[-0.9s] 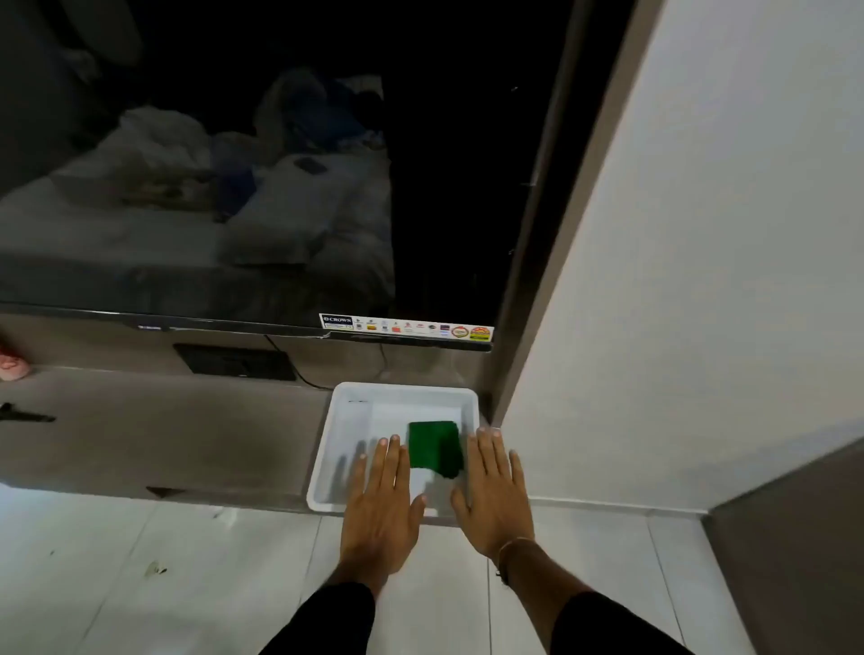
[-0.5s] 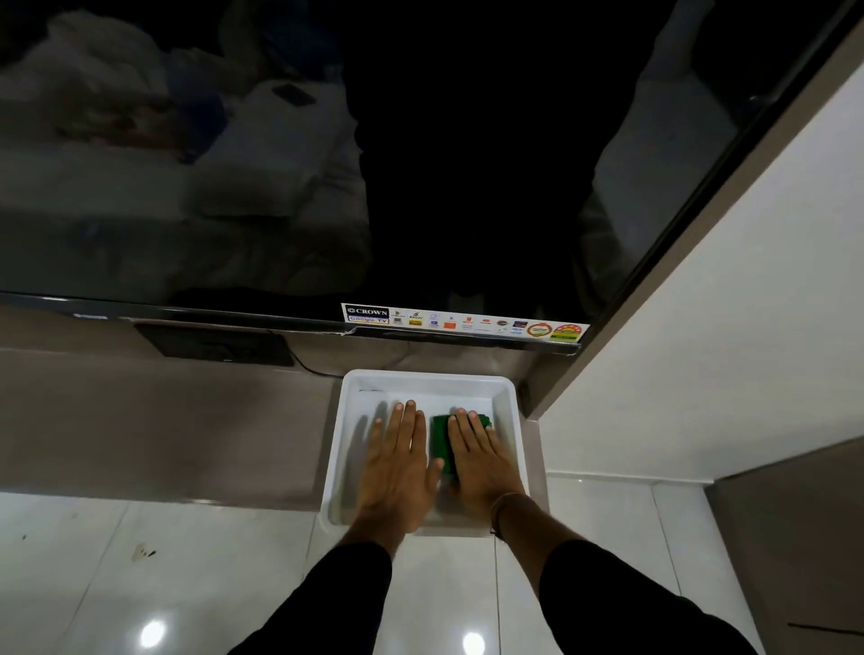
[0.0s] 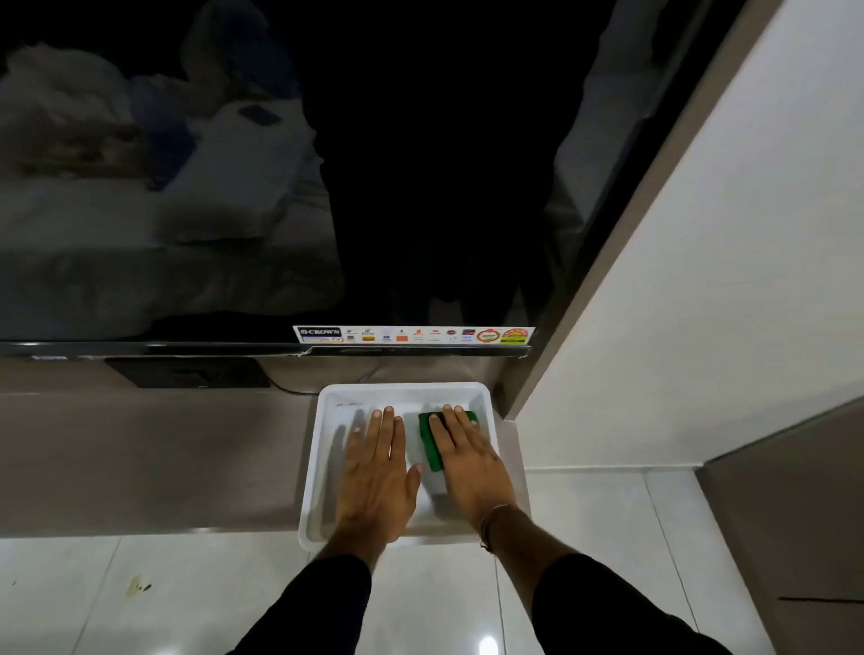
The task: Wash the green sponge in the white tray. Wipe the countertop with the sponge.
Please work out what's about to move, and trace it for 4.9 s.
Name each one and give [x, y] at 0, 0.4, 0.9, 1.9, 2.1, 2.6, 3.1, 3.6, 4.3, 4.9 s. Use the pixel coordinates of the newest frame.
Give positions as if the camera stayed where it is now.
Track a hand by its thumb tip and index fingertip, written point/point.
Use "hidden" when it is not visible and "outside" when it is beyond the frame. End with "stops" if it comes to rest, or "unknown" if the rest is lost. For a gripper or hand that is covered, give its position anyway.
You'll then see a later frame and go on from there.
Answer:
green sponge: [445, 438] [696, 478] outside outside outside outside outside outside outside outside
left hand: [424, 460]/[400, 413] [647, 502]/[611, 438] outside outside outside outside outside outside outside outside
right hand: [441, 461]/[443, 409] [696, 507]/[697, 443] outside outside outside outside outside outside outside outside

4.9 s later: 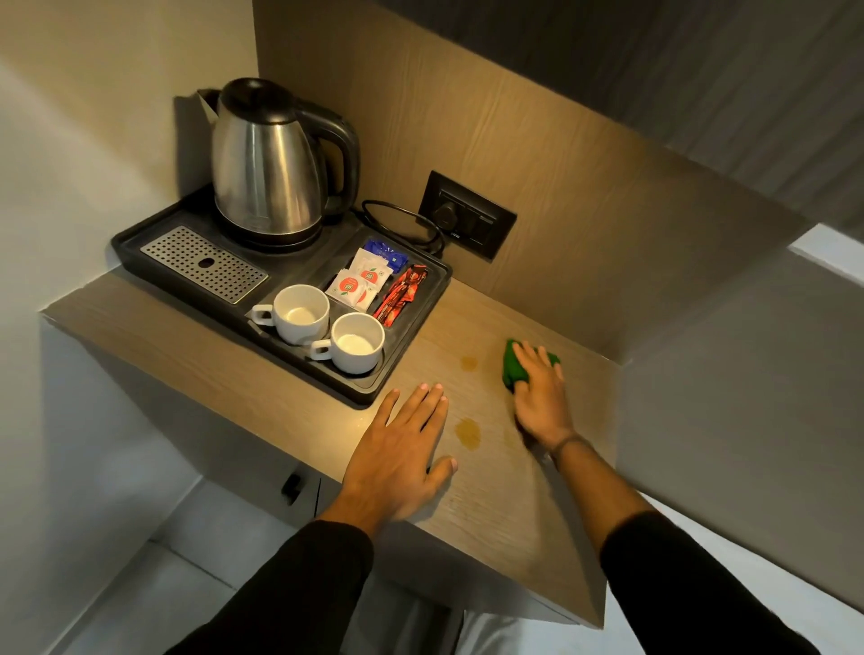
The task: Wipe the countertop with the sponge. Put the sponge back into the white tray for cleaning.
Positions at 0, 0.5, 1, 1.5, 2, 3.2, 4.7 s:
green sponge: [529, 366] [501, 370] [485, 437] [494, 480] [515, 488] [397, 561] hidden
left hand: [454, 453]/[443, 394] [453, 454]/[442, 394] [455, 454]/[443, 394] [453, 453]/[442, 393] [453, 454]/[442, 393] outside/[202, 572] unknown
right hand: [525, 387]/[518, 346] [497, 405]/[481, 358] [497, 471]/[470, 415] [519, 522]/[490, 461] [521, 526]/[504, 464] [396, 599]/[375, 528] unknown

